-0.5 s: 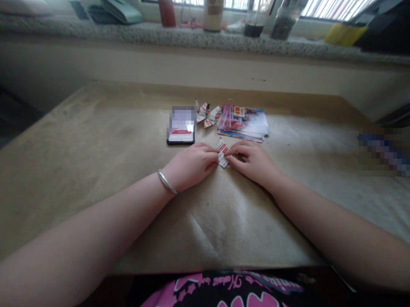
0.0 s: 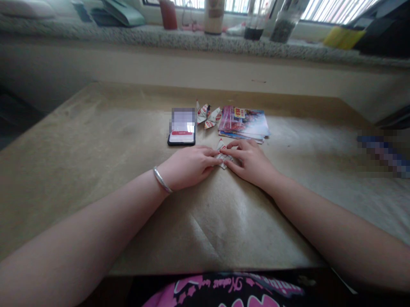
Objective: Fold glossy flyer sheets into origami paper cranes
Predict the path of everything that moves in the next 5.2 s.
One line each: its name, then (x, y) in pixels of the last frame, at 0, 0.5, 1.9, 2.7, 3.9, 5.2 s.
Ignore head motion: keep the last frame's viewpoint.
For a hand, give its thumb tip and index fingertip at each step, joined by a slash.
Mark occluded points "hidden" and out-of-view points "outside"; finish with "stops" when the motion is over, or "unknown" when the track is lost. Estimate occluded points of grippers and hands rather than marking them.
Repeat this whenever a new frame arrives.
left hand: (214, 167)/(225, 163) (210, 168)/(223, 165) (213, 173)/(226, 171) (210, 168)/(218, 166) (205, 167)/(215, 164) (211, 161)/(210, 159)
right hand: (225, 162)/(220, 151) (226, 155)/(218, 144) (230, 166)/(224, 166) (229, 171)/(218, 167) (224, 158)/(218, 143) (232, 167)/(229, 166)

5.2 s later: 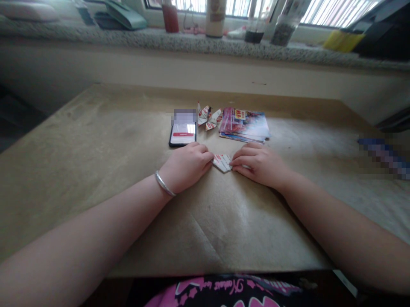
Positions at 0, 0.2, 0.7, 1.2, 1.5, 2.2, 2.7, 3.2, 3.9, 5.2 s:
left hand: (213, 163)/(211, 161) (215, 164)/(211, 163) (212, 160)/(213, 162) (212, 161)/(212, 162) (212, 162)/(211, 164) (211, 161)/(212, 165) (211, 163)/(213, 163) (213, 161)/(213, 162) (208, 161)/(202, 164) (207, 158)/(203, 161)
right hand: (233, 169)/(230, 168) (235, 165)/(233, 167) (237, 162)/(238, 165) (238, 162)/(240, 164) (239, 160)/(238, 163) (234, 164)/(234, 160) (231, 163)/(230, 164) (227, 163)/(229, 166) (237, 165)/(237, 166) (241, 161)/(239, 160)

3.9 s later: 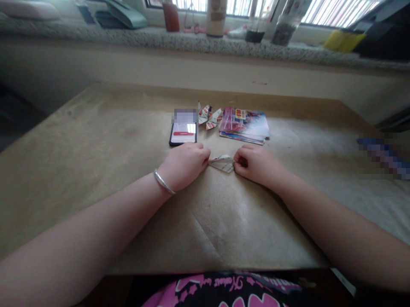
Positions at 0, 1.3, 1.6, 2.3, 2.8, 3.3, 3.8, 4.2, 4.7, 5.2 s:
left hand: (209, 160)/(203, 163) (207, 157)/(203, 160) (207, 158)/(206, 160) (218, 167)/(218, 162) (215, 158)/(216, 159) (214, 159)/(214, 159) (213, 163)/(213, 164) (211, 163)/(213, 165) (205, 164)/(210, 167) (206, 163)/(212, 165)
right hand: (237, 164)/(237, 165) (241, 160)/(239, 159) (230, 160)/(231, 163) (231, 156)/(231, 156) (233, 155)/(232, 158) (230, 157)/(228, 158) (233, 162)/(228, 162) (232, 162)/(227, 164) (238, 163)/(234, 165) (242, 158)/(234, 157)

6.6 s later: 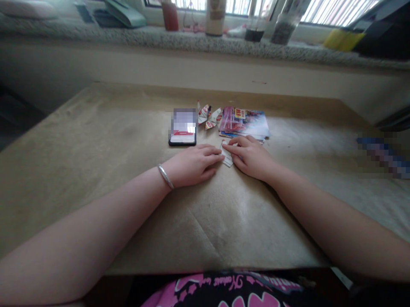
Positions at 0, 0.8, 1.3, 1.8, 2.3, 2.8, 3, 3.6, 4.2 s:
left hand: (216, 171)/(226, 159) (216, 170)/(224, 160) (217, 174)/(231, 165) (216, 163)/(221, 161) (216, 164)/(218, 162) (215, 163)/(217, 161) (216, 162)/(217, 159) (212, 158)/(215, 156) (214, 160)/(217, 162)
right hand: (232, 154)/(222, 147) (236, 155)/(228, 147) (236, 156)/(230, 150) (234, 154)/(231, 151) (233, 156)/(235, 154) (234, 158)/(237, 159) (234, 158)/(237, 159) (228, 159)/(229, 160) (232, 160)/(225, 163)

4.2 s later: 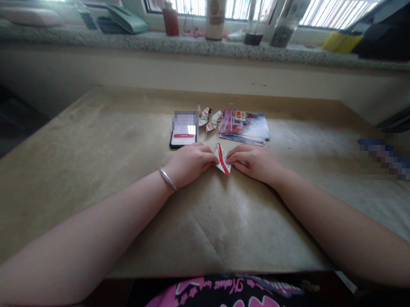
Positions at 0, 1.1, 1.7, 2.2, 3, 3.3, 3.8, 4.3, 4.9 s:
partly folded flyer sheet: (222, 159) (222, 163) (223, 161) (224, 167) (222, 167) (222, 168) (222, 163) (226, 159) (224, 165)
left hand: (215, 162)/(218, 165) (209, 164)/(216, 167) (210, 164)/(216, 166) (219, 166)/(218, 163) (217, 167)/(220, 157) (217, 162)/(219, 160) (214, 159)/(221, 152) (215, 158)/(220, 162) (219, 168)/(219, 168)
right hand: (233, 163)/(226, 166) (237, 164)/(228, 166) (235, 163)/(230, 164) (228, 174)/(224, 165) (225, 172)/(225, 160) (226, 171)/(223, 160) (230, 165)/(233, 164) (235, 162)/(232, 165) (232, 168)/(226, 168)

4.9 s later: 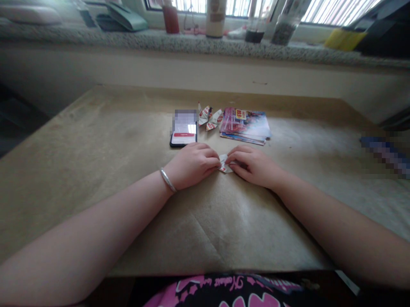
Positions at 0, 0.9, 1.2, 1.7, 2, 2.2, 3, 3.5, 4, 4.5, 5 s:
left hand: (219, 167)/(220, 168) (214, 164)/(217, 165) (214, 162)/(218, 163) (215, 162)/(218, 162) (214, 161)/(217, 160) (213, 158)/(216, 151) (215, 158)/(216, 160) (216, 160)/(219, 161) (211, 161)/(218, 163) (213, 163)/(218, 164) (216, 168)/(227, 165)
right hand: (233, 167)/(226, 167) (232, 160)/(233, 157) (231, 160)/(232, 153) (233, 160)/(236, 160) (232, 161)/(236, 163) (230, 163)/(234, 165) (229, 160)/(224, 160) (231, 161)/(224, 162) (234, 162)/(228, 165) (231, 166)/(227, 157) (230, 168)/(224, 159)

